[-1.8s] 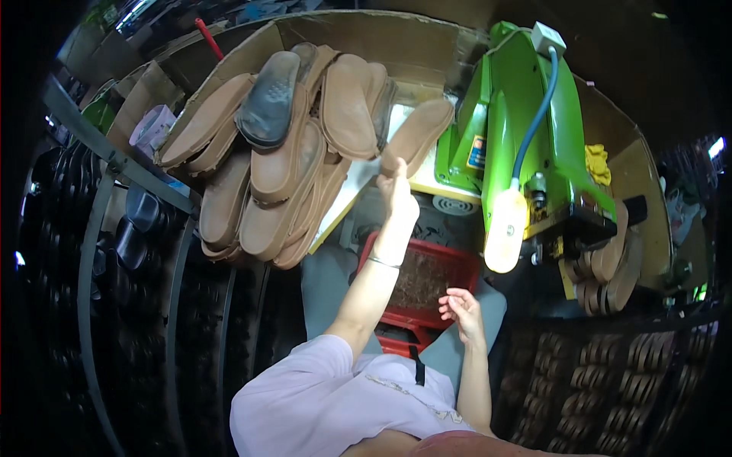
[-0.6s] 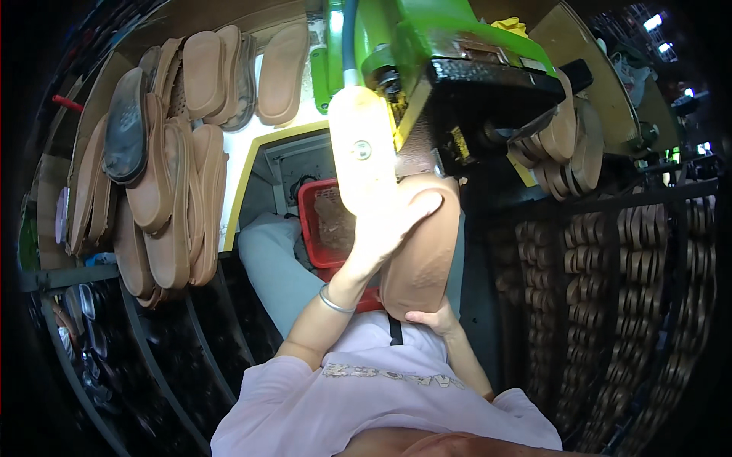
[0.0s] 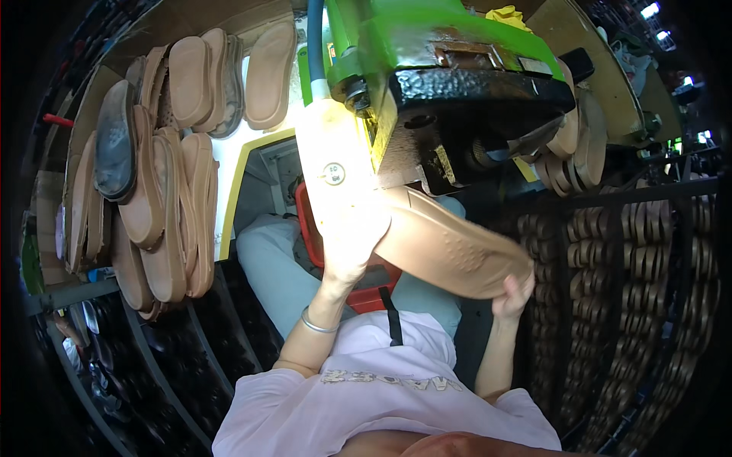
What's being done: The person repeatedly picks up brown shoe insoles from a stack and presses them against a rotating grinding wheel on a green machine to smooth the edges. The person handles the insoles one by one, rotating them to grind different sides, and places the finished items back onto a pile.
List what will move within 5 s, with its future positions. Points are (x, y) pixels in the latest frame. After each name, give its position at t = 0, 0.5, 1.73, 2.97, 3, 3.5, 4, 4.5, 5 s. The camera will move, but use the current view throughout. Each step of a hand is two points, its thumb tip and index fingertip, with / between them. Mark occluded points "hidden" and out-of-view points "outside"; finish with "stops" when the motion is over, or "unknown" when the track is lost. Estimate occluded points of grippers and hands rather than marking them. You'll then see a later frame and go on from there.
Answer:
brown shoe insole: (444, 247) (421, 220) (424, 257) (343, 255) (344, 256) (385, 238) (353, 245) (409, 225) (351, 249)
left hand: (379, 220)/(380, 216) (345, 230)/(340, 208) (400, 217)/(396, 197) (274, 265)/(273, 248) (271, 269)/(269, 255) (347, 248)/(332, 238) (315, 224)/(303, 225) (374, 219)/(360, 206) (314, 233)/(297, 234)
right hand: (507, 279)/(517, 251) (511, 168)/(510, 153) (426, 322)/(429, 300) (426, 207)/(429, 176) (420, 210)/(423, 179) (457, 187)/(462, 170) (441, 196)/(443, 179) (491, 162)/(489, 158) (425, 204)/(428, 175)

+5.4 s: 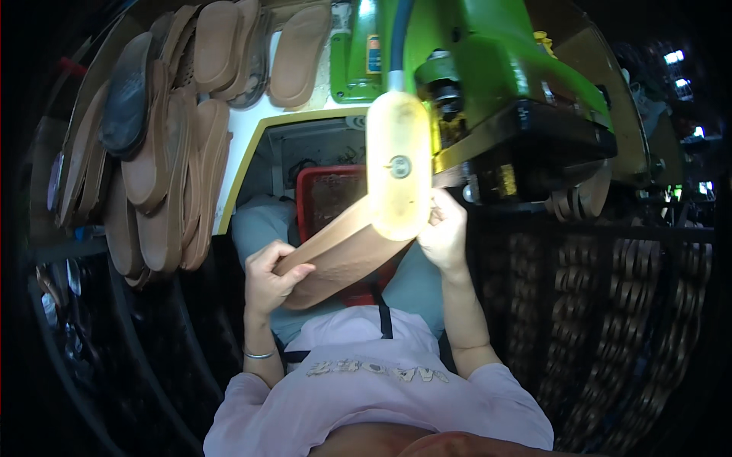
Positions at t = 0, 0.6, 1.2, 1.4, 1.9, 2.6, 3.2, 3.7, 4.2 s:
brown shoe insole: (349, 251) (413, 223) (384, 232) (359, 240) (381, 263) (408, 257) (582, 128) (554, 111) (509, 62)
brown shoe insole: (299, 56) (299, 56) (299, 56) (299, 56) (299, 56) (299, 56) (279, 82) (266, 100) (316, 223)
left hand: (315, 265)/(295, 258) (373, 220)/(363, 205) (341, 196)/(341, 184) (310, 212)/(305, 200) (362, 272)/(351, 252) (380, 222)/(375, 207) (233, 137)/(237, 138) (217, 162)/(217, 160) (258, 210)/(247, 188)
right hand: (403, 212)/(408, 192) (480, 207)/(482, 192) (466, 210)/(465, 201) (436, 213)/(437, 201) (398, 203)/(424, 201) (411, 219)/(437, 222) (576, 200)/(578, 179) (621, 102)/(619, 98) (536, 67)/(536, 59)

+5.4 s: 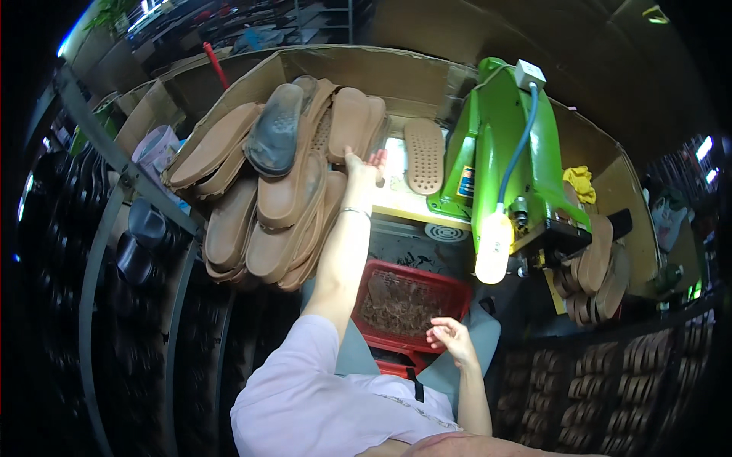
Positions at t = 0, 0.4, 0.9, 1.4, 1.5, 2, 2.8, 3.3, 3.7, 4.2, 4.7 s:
brown shoe insole: (423, 155) (423, 155) (424, 138) (416, 168) stops
brown shoe insole: (348, 125) (359, 122) (344, 121) (367, 270) (392, 293) (477, 327) (500, 301) (446, 297) (454, 315) (481, 330) (504, 304)
left hand: (349, 146)/(370, 158) (347, 146)/(368, 162) (344, 149)/(345, 159) (342, 273)/(315, 263) (366, 284)/(346, 268) (469, 296)/(466, 289) (443, 296)/(440, 284) (365, 296)/(366, 286) (408, 343)/(412, 325) (460, 304)/(459, 287) (450, 296)/(451, 281)
right hand: (436, 327)/(433, 321) (415, 219)/(425, 206) (421, 171)/(430, 163) (432, 282)/(429, 252) (437, 333)/(434, 301) (444, 389)/(454, 368) (554, 301)/(557, 292) (507, 297)/(513, 284) (475, 293)/(481, 282) (464, 395)/(468, 385) (550, 321)/(556, 311)

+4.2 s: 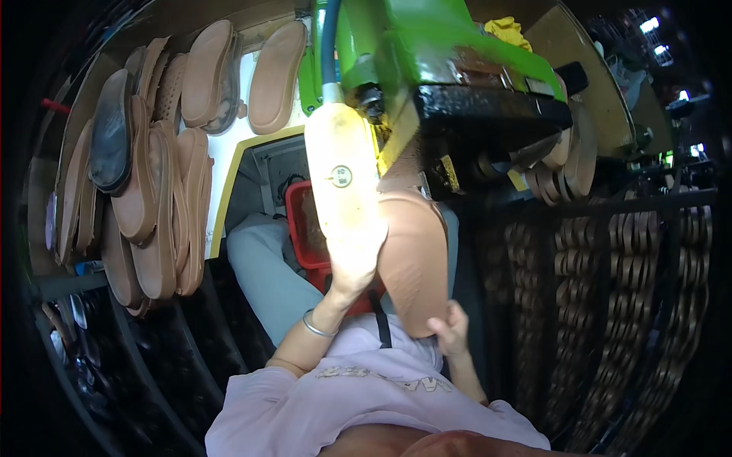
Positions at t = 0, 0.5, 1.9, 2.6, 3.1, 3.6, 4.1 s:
brown shoe insole: (412, 263) (430, 230) (389, 234) (365, 270) (403, 265) (413, 264) (431, 251)
left hand: (380, 226)/(372, 203) (357, 226)/(353, 205) (360, 214)/(351, 197) (363, 255)/(353, 234) (368, 231)/(361, 211) (396, 224)/(387, 204) (372, 227)/(373, 216)
right hand: (432, 320)/(435, 303) (510, 216)/(515, 199) (476, 190)/(468, 185) (384, 215)/(394, 200) (396, 237)/(414, 213) (422, 325)/(424, 303) (486, 285)/(487, 278)

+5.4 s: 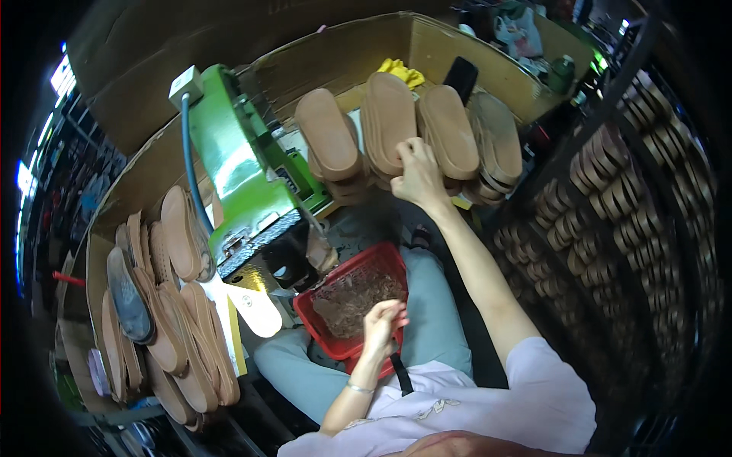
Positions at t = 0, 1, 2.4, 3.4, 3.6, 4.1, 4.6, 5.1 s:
stack of brown insoles: (447, 134) (453, 129) (545, 337) (520, 328) (521, 327) hidden hidden hidden
stack of dusty brown insoles: (495, 141) (488, 145) (547, 372) (520, 353) (524, 352) hidden hidden hidden
left hand: (392, 306)/(396, 302) (453, 160)/(437, 160) (528, 336)/(515, 342) (514, 316)/(511, 319) (513, 314)/(512, 317) (532, 296)/(531, 299) (517, 307)/(513, 309) (447, 231)/(442, 239)
right hand: (403, 173)/(399, 153) (515, 154)/(498, 151) (545, 389)/(542, 385) (524, 360)/(523, 360) (527, 359)/(527, 361) (547, 319)/(548, 321) (522, 339)/(526, 346) (513, 315)/(515, 310)

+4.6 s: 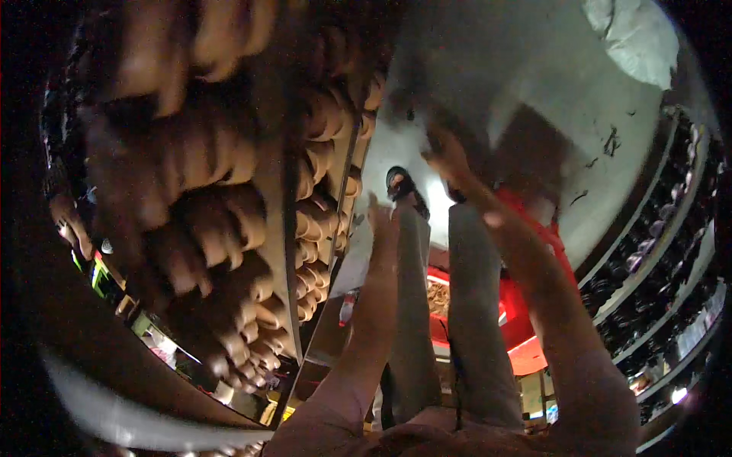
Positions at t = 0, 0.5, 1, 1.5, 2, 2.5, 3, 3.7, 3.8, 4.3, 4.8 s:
brown shoe insole: (348, 456) (348, 456) (348, 456) (344, 451) (331, 443) (505, 179) outside outside outside hidden hidden
stack of brown insoles: (373, 456) (373, 456) (373, 456) (368, 447) (364, 455) (502, 299) (471, 59) (371, 49) (375, 59) hidden hidden
left hand: (372, 200)/(378, 194) (361, 372)/(368, 364) (408, 444)/(405, 439) (373, 435)/(374, 425) (392, 444)/(381, 429) (558, 305)/(513, 266) (508, 70)/(467, 73) (351, 49)/(352, 55) (387, 58)/(391, 68) (643, 209)/(632, 196) (599, 355)/(598, 339)
right hand: (420, 155)/(426, 125) (401, 298)/(389, 275) (350, 421)/(341, 403) (333, 432)/(334, 419) (341, 430)/(339, 403) (563, 172)/(547, 142) outside outside outside (551, 126)/(507, 97) (469, 329)/(462, 316)

